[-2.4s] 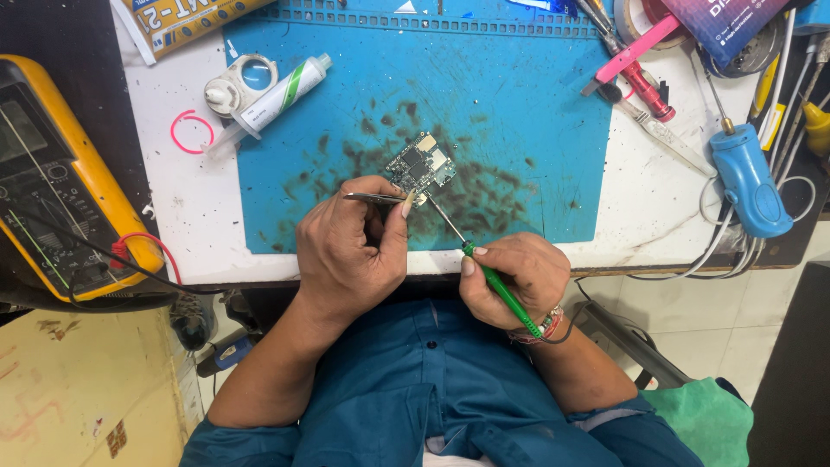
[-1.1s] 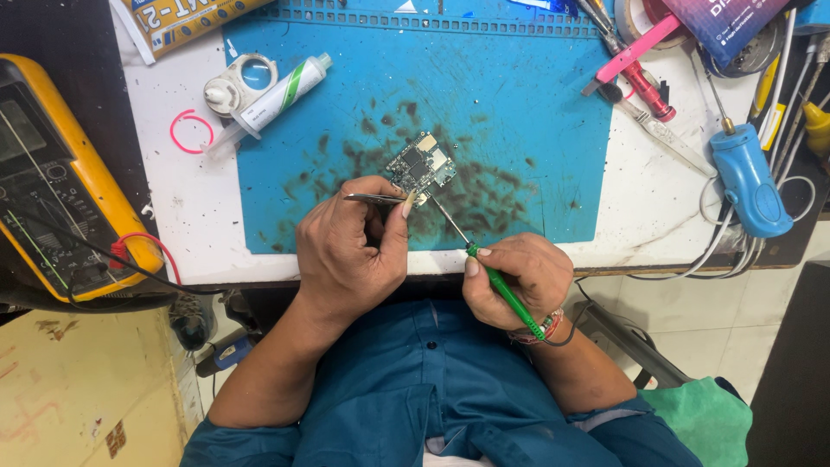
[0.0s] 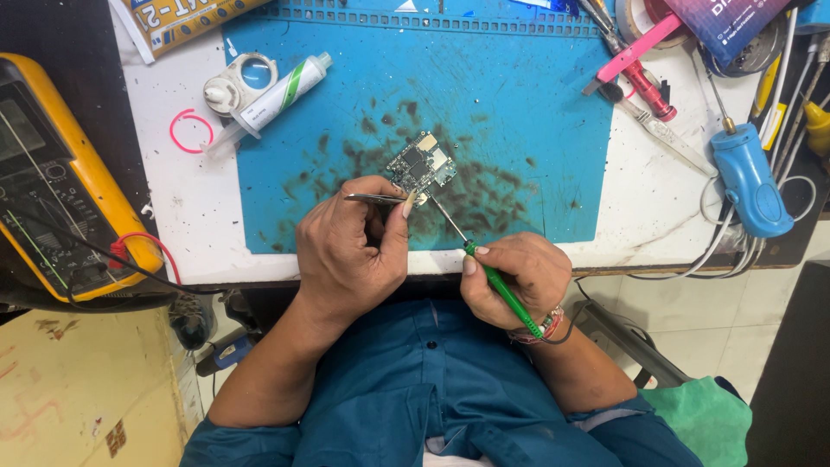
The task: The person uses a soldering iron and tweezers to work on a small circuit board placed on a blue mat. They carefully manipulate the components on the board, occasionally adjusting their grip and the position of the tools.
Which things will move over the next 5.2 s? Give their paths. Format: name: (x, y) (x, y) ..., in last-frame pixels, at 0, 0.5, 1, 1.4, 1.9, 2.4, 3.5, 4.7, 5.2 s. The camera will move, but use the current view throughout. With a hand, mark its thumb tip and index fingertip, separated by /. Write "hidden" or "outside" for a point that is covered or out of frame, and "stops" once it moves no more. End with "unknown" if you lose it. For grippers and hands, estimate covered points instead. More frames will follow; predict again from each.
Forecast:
green soldering iron: (492, 272) (488, 272) (488, 271) (495, 265) (492, 213) (469, 183) (488, 264) (481, 261) (482, 261)
metal tweezers: (379, 198) (378, 198) (378, 198) (379, 197) (361, 204) (346, 214) (360, 198) stops
left hand: (406, 204)/(392, 193) (406, 202)/(392, 192) (404, 203)/(391, 193) (403, 204)/(392, 193) (396, 203)/(378, 191) (385, 211)/(362, 197) (388, 196)/(373, 187) stops
right hand: (471, 252)/(485, 252) (469, 252)/(483, 253) (469, 251)/(481, 252) (476, 250)/(489, 241) (465, 221)/(476, 179) (431, 207)/(444, 151) (469, 250)/(482, 244) (461, 246)/(472, 241) (463, 246)/(474, 240)

